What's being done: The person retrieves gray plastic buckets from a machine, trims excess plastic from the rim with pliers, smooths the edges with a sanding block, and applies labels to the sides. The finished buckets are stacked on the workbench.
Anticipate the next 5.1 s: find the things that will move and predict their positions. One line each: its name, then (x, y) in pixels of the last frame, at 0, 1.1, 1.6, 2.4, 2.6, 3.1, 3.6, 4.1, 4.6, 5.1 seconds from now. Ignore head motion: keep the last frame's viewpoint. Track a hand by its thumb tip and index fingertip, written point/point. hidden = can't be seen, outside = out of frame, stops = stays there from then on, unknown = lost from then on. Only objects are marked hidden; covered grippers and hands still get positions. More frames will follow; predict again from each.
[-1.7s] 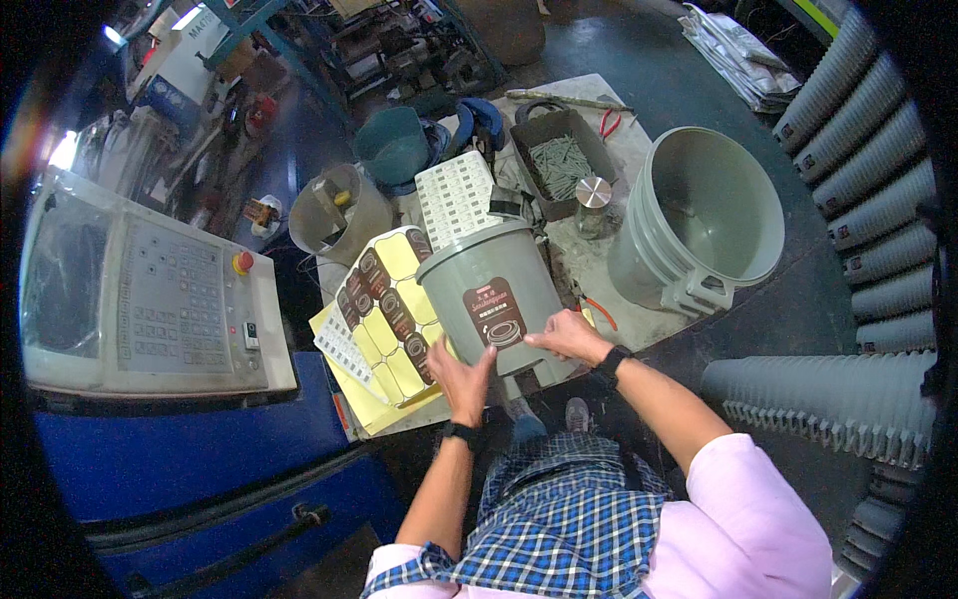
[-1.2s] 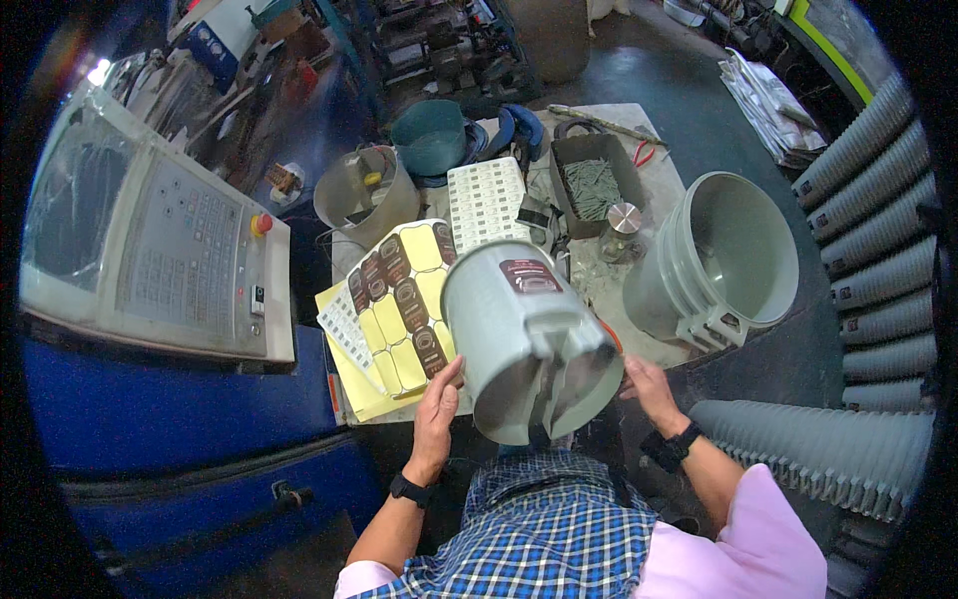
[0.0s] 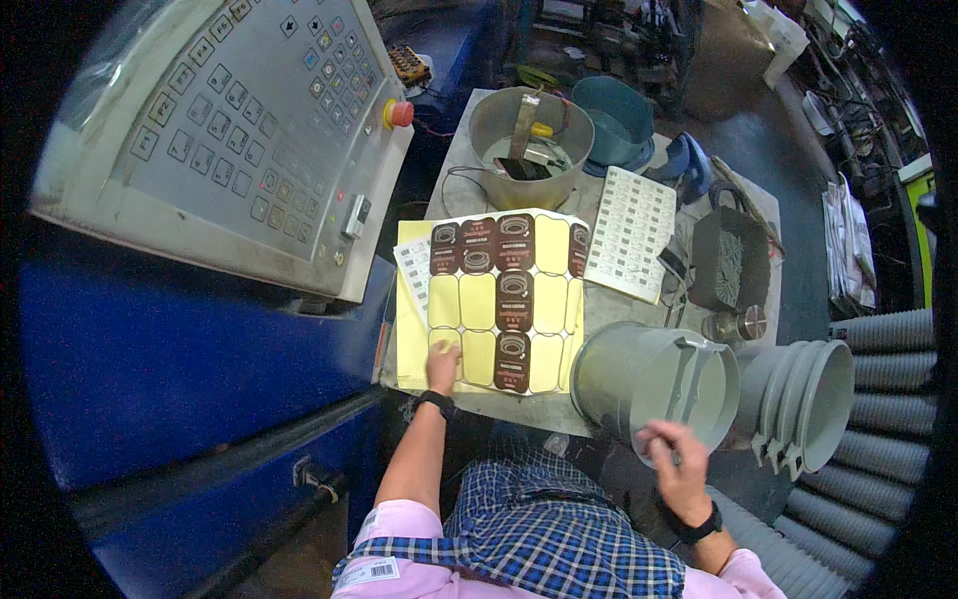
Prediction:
gray plastic bucket with brown label: (656, 386) (656, 386) (656, 386) (656, 386) (656, 386) (656, 386) (656, 386) (660, 377) (673, 417) (665, 491)
white barcode sticker sheet: (413, 273) (463, 254) (418, 276) (605, 566) (593, 565) (462, 320) (480, 294) stops
yellow sheet of brown labels: (482, 304) (555, 307) stops
small white barcode sticker: hidden hidden hidden hidden hidden (711, 420) (698, 391) (693, 388) (705, 456) hidden
blue sliding machine door with black handle: (247, 539) (247, 539) (247, 539) (247, 539) (247, 539) (247, 539) (247, 539) (210, 531) (188, 515) outside
left hand: (455, 345)/(440, 341) (468, 303)/(465, 306) (390, 333)/(380, 330) (595, 576)/(597, 563) (580, 567)/(583, 555) (407, 348)/(405, 343) (391, 506)/(386, 486) (256, 501)/(245, 484) (242, 494)/(253, 489) (516, 591)/(507, 533)
right hand: (658, 441)/(655, 424) (584, 455)/(574, 441) (596, 460)/(586, 446) (625, 584)/(628, 573) (615, 566)/(615, 552) (726, 438)/(721, 422) (686, 426)/(689, 412) (714, 396)/(721, 388) (702, 478)/(709, 460) (726, 503)/(742, 477)

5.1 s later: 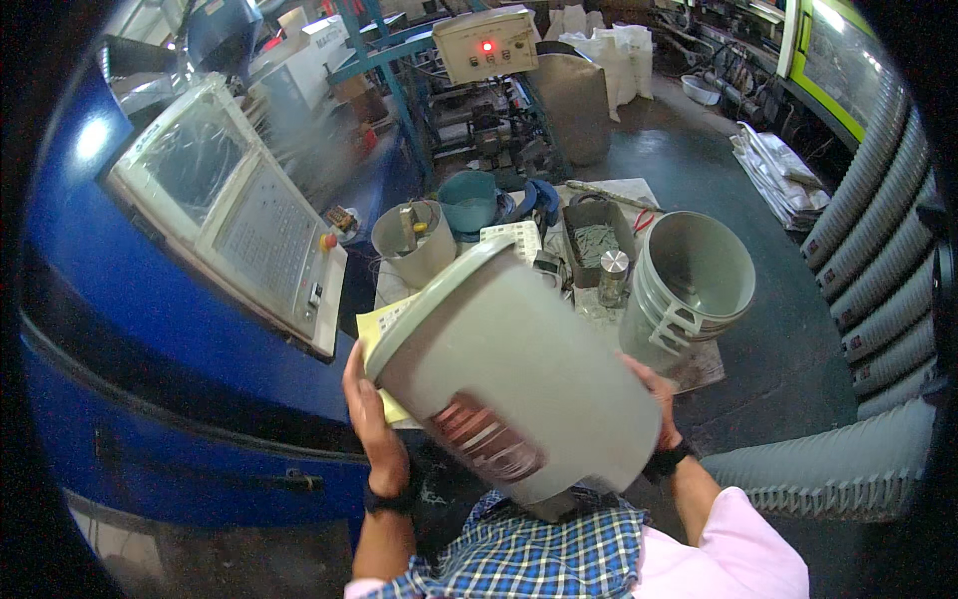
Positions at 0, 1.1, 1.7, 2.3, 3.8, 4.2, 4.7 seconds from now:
gray plastic bucket with brown label: (516, 377) (746, 193) (716, 233) (713, 251) hidden hidden hidden
blue sliding machine door with black handle: (202, 479) (202, 479) (235, 474) (236, 444) hidden hidden hidden
left hand: (359, 399)/(359, 372) (212, 461)/(217, 441) (226, 464)/(224, 460) (231, 453)/(238, 456) outside outside outside
right hand: (626, 389)/(624, 360) (814, 257)/(807, 246) (775, 237)/(775, 242) (770, 274)/(771, 272) (400, 477)/(399, 476) (238, 471)/(240, 474) (135, 447)/(136, 443)

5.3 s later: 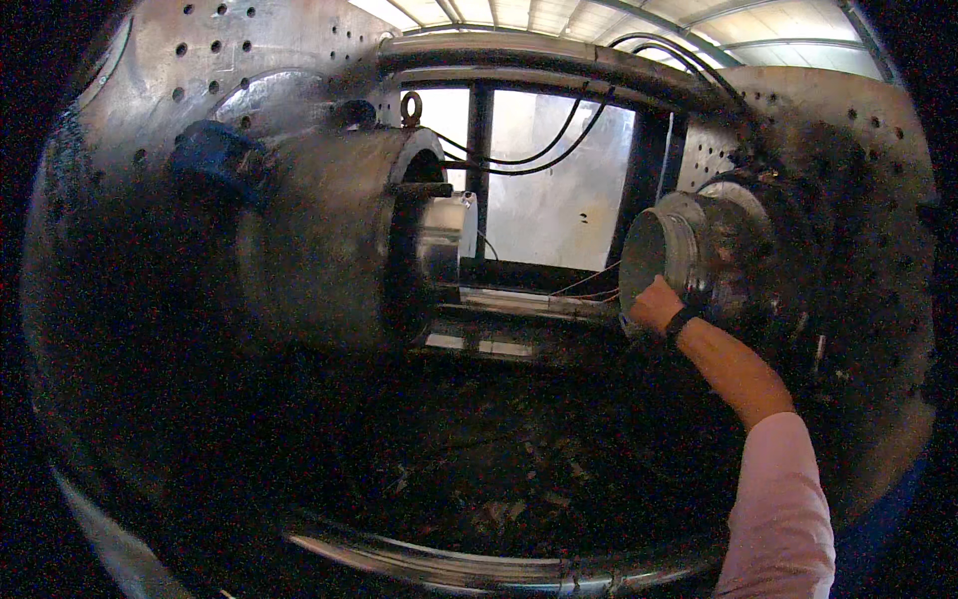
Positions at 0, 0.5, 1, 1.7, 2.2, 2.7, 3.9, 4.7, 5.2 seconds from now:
plain gray plastic bucket: (666, 262) (529, 260) outside hidden hidden hidden hidden hidden hidden
right hand: (641, 313)/(646, 316) (553, 330)/(546, 318) outside unknown

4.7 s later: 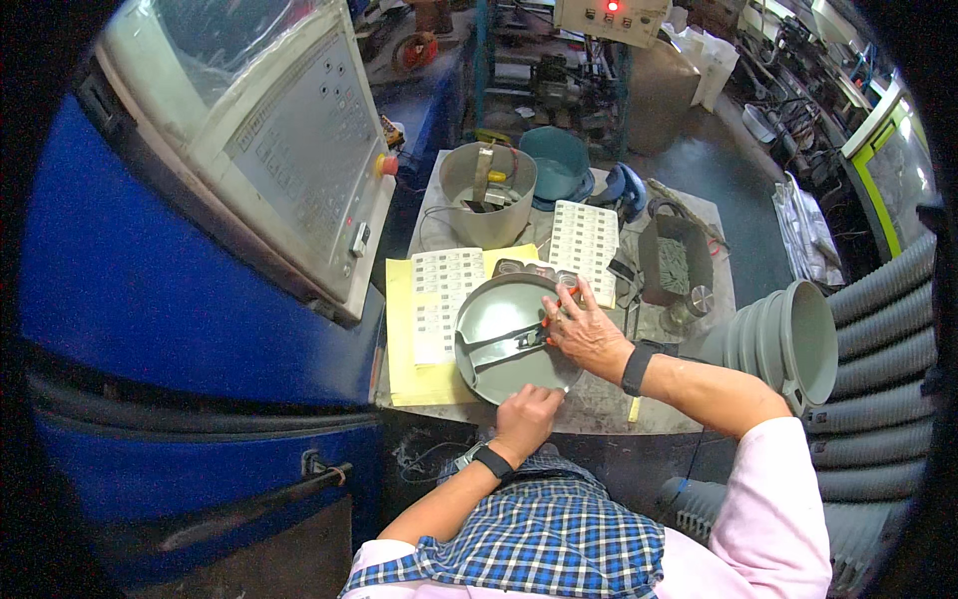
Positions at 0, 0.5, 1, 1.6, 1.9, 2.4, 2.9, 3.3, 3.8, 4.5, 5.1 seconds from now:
plain gray plastic bucket: (519, 338) (521, 337) (522, 336) (522, 336) (522, 336) (522, 336) (540, 382) (554, 422) (507, 448) (560, 420) (560, 427)
orange-handled cutting pliers: (545, 329) (542, 327) (614, 370) (618, 392) stops
trimming knife with pale yellow handle: (635, 407) (635, 407) (635, 407) (635, 407) (635, 407) (635, 407) (635, 407) (632, 396) (630, 382) (638, 375) (593, 482)
small gray plastic sprue: hidden hidden (473, 337) (622, 308) hidden hidden hidden hidden hidden hidden hidden
left hand: (554, 403)/(560, 395) (525, 330)/(520, 325) (480, 329)/(469, 332) (622, 299)/(614, 298) (686, 219)/(678, 206) (515, 456)/(515, 454) (435, 404)/(427, 394) (476, 420)/(475, 399) (497, 501)/(481, 498) (570, 476)/(554, 477) (565, 485)/(563, 468)
right hand: (559, 340)/(554, 317) (558, 335)/(562, 326) (609, 389)/(611, 381) (610, 422)/(607, 415) (622, 426)/(617, 422) (587, 378)/(587, 357) (608, 387)/(599, 349) (642, 386)/(627, 373) (622, 393)/(628, 389) (649, 385)/(633, 368) (599, 489)/(602, 463)

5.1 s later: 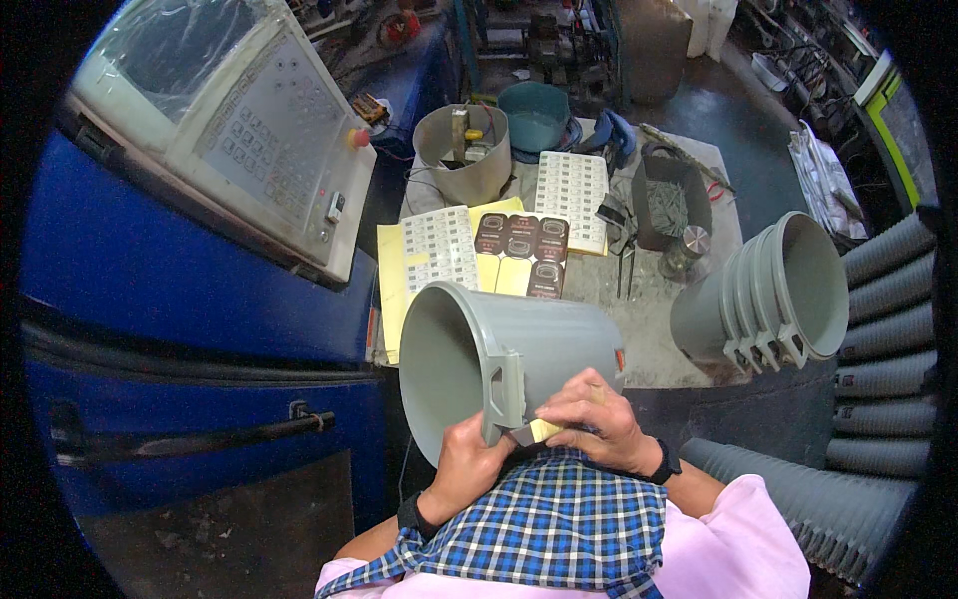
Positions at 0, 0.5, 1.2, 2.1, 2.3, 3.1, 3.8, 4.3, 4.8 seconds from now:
plain gray plastic bucket: (506, 371) (496, 378) (504, 388) (510, 362) (515, 360) (506, 358) (511, 335) (535, 347) (535, 352)
trimming knife with pale yellow handle: (539, 431) (540, 439) (599, 299) (592, 453) (588, 454) (578, 451) (608, 398) (620, 413) (613, 440)
left hand: (517, 434)/(516, 417) (516, 440)/(513, 424) (524, 449)/(515, 443) (530, 453)/(527, 449) (529, 453)/(526, 451) (523, 451)/(519, 451) (538, 408)/(539, 405) (560, 418)/(571, 395) (559, 425)/(570, 398)
right hand: (549, 440)/(546, 411) (545, 454)/(540, 422) (593, 317)/(596, 294) (602, 464)/(615, 452) (605, 462)/(620, 452) (598, 452)/(606, 443) (618, 406)/(620, 403) (625, 419)/(623, 405) (610, 432)/(605, 424)

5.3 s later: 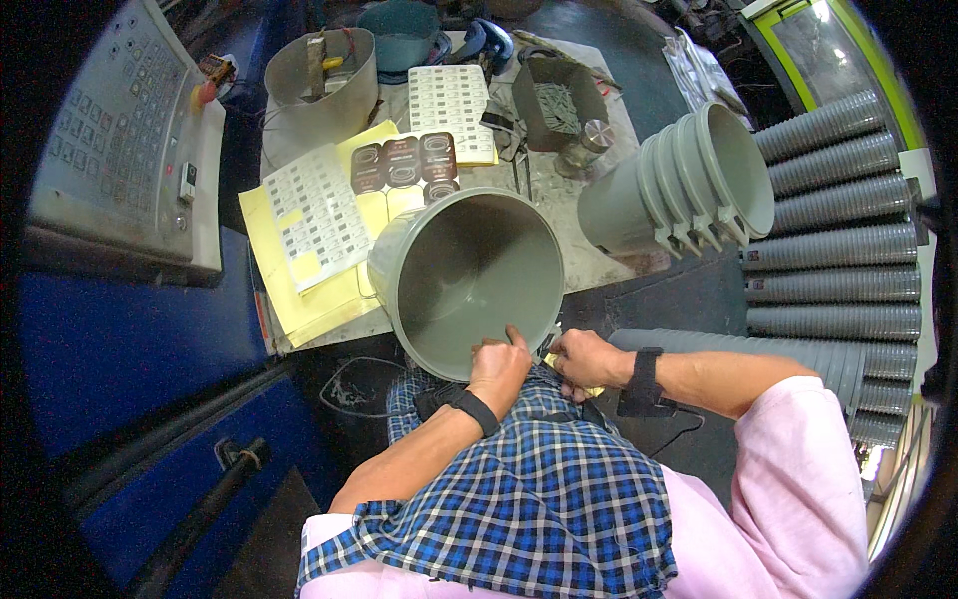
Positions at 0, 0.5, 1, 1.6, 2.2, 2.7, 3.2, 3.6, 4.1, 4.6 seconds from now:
plain gray plastic bucket: (470, 285) (464, 281) (431, 277) (409, 264) (471, 292) (483, 304) (468, 305) (475, 299) (473, 295) (463, 303)
trimming knife with pale yellow handle: (569, 371) (573, 365) (575, 336) (583, 290) (547, 365) (574, 401) (613, 310) (599, 331) (581, 342) (596, 346)
left hand: (505, 361)/(508, 329) (501, 356)/(504, 326) (482, 349)/(488, 323) (452, 353)/(474, 322) (473, 415)/(493, 391) (481, 433)/(520, 400) (482, 428)/(505, 395) (490, 423)/(516, 389) (493, 426)/(524, 384) (489, 427)/(504, 390)
right hand: (564, 359)/(552, 356) (559, 349)/(547, 352) (572, 324)/(565, 306) (581, 309)/(575, 288) (559, 362)/(539, 368) (584, 392)/(562, 404) (601, 329)/(564, 331) (582, 371)/(567, 360) (577, 359)/(576, 344) (610, 350)/(571, 341)

